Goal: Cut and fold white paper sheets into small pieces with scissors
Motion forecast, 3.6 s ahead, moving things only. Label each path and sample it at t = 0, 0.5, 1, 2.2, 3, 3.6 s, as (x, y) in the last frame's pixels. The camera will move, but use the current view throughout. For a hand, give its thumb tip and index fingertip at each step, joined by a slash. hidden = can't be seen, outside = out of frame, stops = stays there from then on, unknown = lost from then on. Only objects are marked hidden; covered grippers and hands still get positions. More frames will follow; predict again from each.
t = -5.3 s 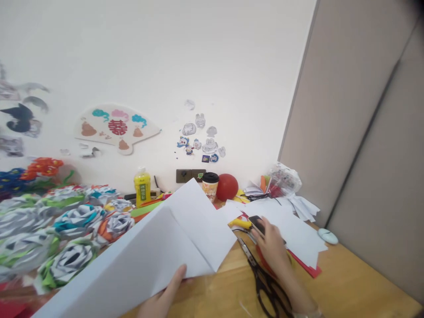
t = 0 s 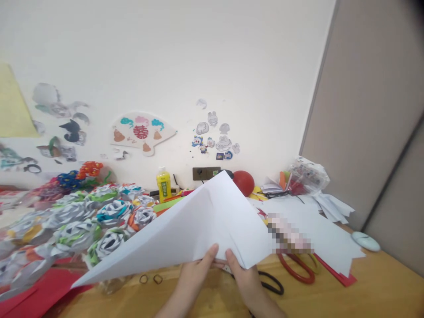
folded white paper sheet: (195, 230) (200, 224) (217, 219) (187, 256) (172, 246) (169, 245)
left hand: (219, 244)/(224, 262) (213, 239)/(223, 272) unknown
right hand: (228, 249)/(229, 236) (236, 243)/(233, 261) (252, 240)/(255, 263) (219, 274)/(219, 289) (304, 236)/(300, 236) unknown

